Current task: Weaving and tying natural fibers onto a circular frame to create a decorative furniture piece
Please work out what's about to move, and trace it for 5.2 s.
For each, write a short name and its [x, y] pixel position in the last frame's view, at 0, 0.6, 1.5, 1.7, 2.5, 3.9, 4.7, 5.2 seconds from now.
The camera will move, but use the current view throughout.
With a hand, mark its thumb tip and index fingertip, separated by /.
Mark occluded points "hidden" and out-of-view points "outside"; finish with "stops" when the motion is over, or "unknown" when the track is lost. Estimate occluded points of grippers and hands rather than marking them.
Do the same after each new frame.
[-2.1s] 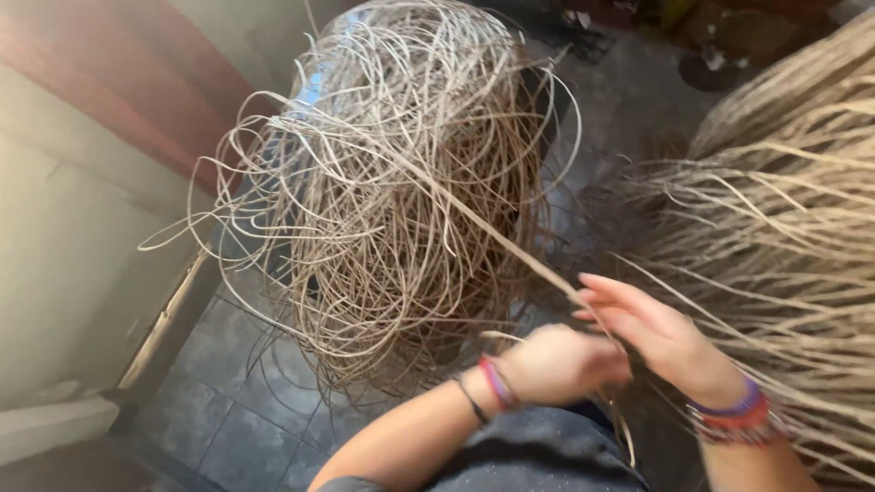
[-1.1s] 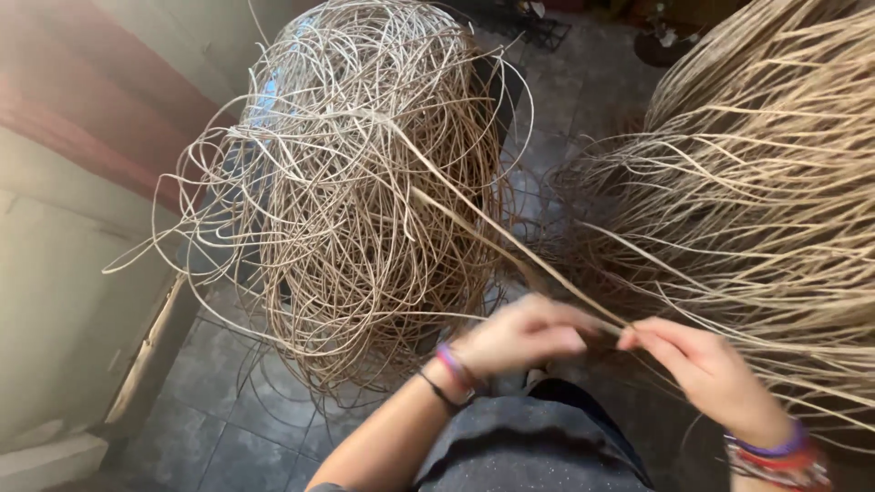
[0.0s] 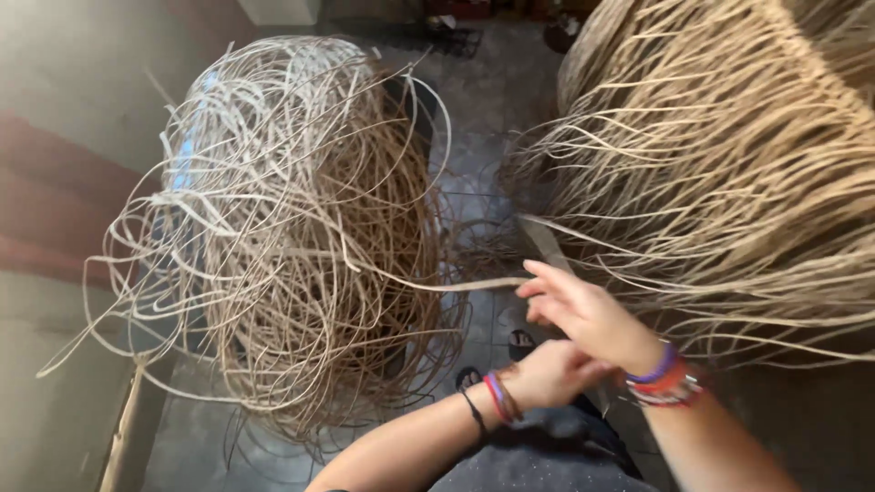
tan fiber strand: [547, 290] [608, 345] outside outside outside outside outside outside
left hand: [608, 363]/[608, 366] [649, 365]/[648, 379] [868, 431]/[861, 426] outside [854, 404]/[842, 383] [847, 445]/[831, 460] [785, 459]/[769, 429] [799, 436]/[775, 421]
right hand: [546, 304]/[530, 268] [609, 345]/[592, 301] outside outside outside outside outside outside

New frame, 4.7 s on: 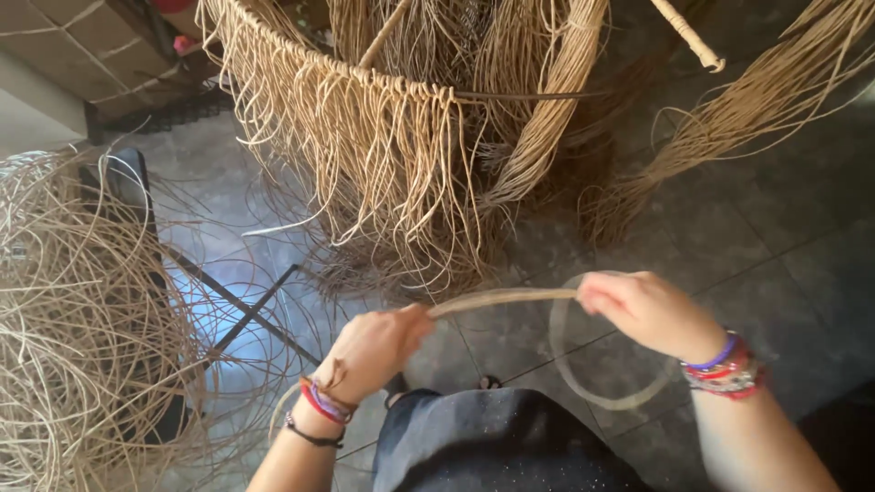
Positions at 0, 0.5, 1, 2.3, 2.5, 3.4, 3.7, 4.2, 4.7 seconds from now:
tan fiber strand: [520, 294] [502, 284] [514, 246] [586, 126] [548, 75] [597, 131] [599, 118] [587, 148] [594, 143]
left hand: [439, 330]/[436, 312] [425, 308]/[424, 304] [455, 268]/[472, 262] [552, 206]/[558, 202] [579, 170]/[584, 134] [611, 124]/[603, 127] [593, 99]/[578, 81] [577, 207]/[546, 217] [577, 130]/[581, 112]
right hand: [586, 298]/[586, 313] [566, 283]/[566, 297] [565, 246]/[566, 263] [634, 109]/[619, 105] [577, 83]/[575, 74] [601, 180]/[596, 172] [616, 149]/[610, 137] [609, 155]/[606, 179] [598, 157]/[599, 174]

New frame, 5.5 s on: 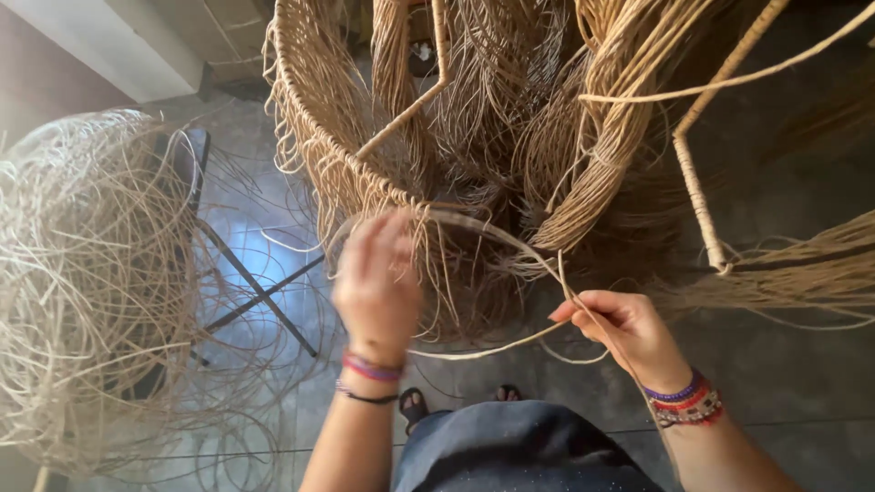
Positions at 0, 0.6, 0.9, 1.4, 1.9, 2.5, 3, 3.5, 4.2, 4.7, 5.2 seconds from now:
tan fiber strand: [562, 290] [546, 286] [502, 280] [477, 245] [478, 233] [478, 236] [444, 244] [418, 246] [385, 228] [391, 269] hidden
left hand: [407, 244]/[426, 225] [519, 298]/[528, 261] [486, 304]/[492, 272] [463, 205]/[479, 240] [450, 146]/[448, 188] [445, 131]/[443, 172] [413, 275]/[416, 318] [412, 282]/[411, 320] [418, 283]/[424, 296] [232, 332]/[228, 342] [0, 382]/[6, 369]
right hand: [572, 315]/[558, 321] [546, 321]/[525, 329] [513, 311]/[502, 322] [511, 301]/[517, 294] [503, 298]/[496, 284] [500, 314]/[494, 299] [461, 321]/[455, 301] [487, 256]/[508, 258] [479, 271]/[467, 240] [273, 375]/[242, 365] [75, 397]/[37, 377]

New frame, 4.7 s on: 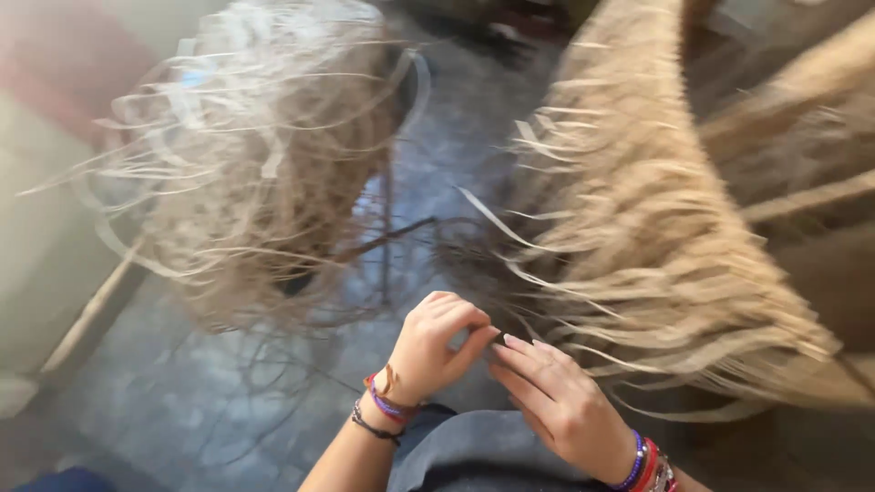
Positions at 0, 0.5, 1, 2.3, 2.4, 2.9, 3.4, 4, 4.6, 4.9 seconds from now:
tan fiber strand: hidden hidden hidden [275, 157] [285, 165] [320, 165] [347, 203] [338, 205] [334, 189] [330, 194]
left hand: [494, 327]/[483, 333] [260, 258]/[268, 247] [237, 172]/[238, 160] [256, 123]/[289, 112] [267, 131]/[280, 124] [374, 214]/[383, 192] [358, 207]/[361, 227] [287, 164]/[293, 168] [278, 161]/[298, 159] [297, 187]/[307, 192]
right hand: [519, 395]/[491, 366] [308, 302]/[286, 266] [277, 184]/[250, 158] [276, 159]/[298, 159] [285, 156]/[304, 160] [315, 162]/[313, 178] [334, 180]/[333, 179] [372, 202]/[377, 218] [344, 196]/[350, 224] [341, 208]/[339, 230]

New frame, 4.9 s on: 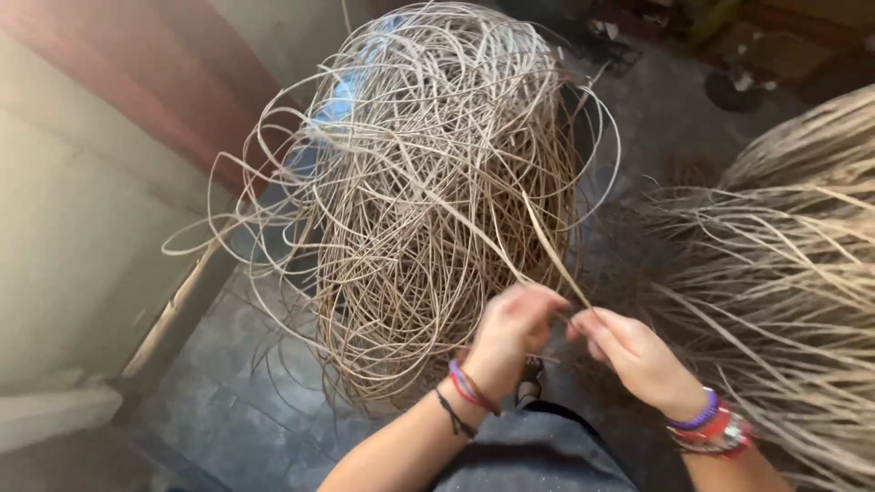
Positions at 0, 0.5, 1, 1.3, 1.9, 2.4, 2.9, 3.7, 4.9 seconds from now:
tan fiber strand: [577, 303] [602, 350] [697, 423] outside outside outside outside outside outside
left hand: [547, 298]/[556, 303] [517, 288]/[533, 309] [630, 352]/[654, 378] [718, 452]/[729, 483] outside outside outside outside outside
right hand: [589, 321]/[569, 336] [623, 381]/[595, 382] [696, 472]/[666, 467] outside outside outside outside outside outside

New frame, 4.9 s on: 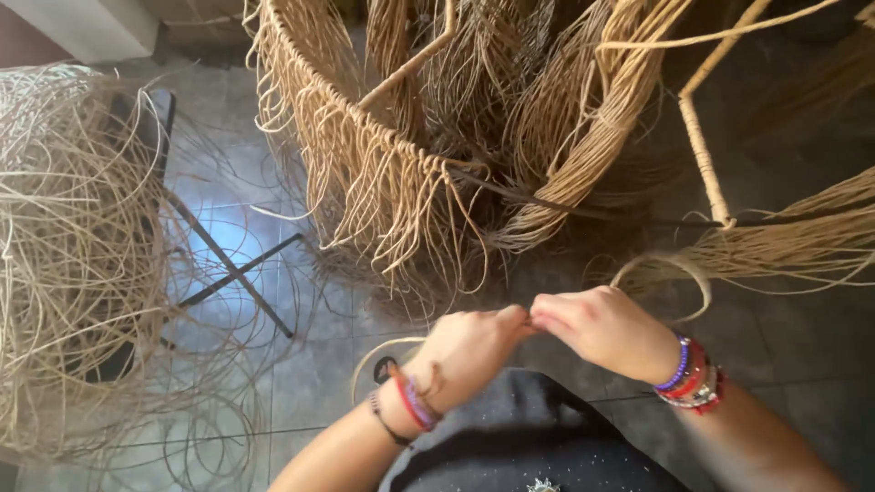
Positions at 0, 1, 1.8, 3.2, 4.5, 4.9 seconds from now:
tan fiber strand: [530, 321] [480, 295] [528, 301] [588, 239] [581, 258] [582, 256]
left hand: [529, 331]/[504, 326] [406, 299]/[402, 307] [456, 309]/[455, 286] [596, 245]/[590, 244] [553, 301]/[543, 316] [587, 303]/[574, 316]
right hand: [537, 322]/[547, 326] [561, 299]/[555, 305] [585, 288]/[570, 286] [590, 276]/[593, 270] [589, 273]/[588, 263] [594, 269]/[589, 256]

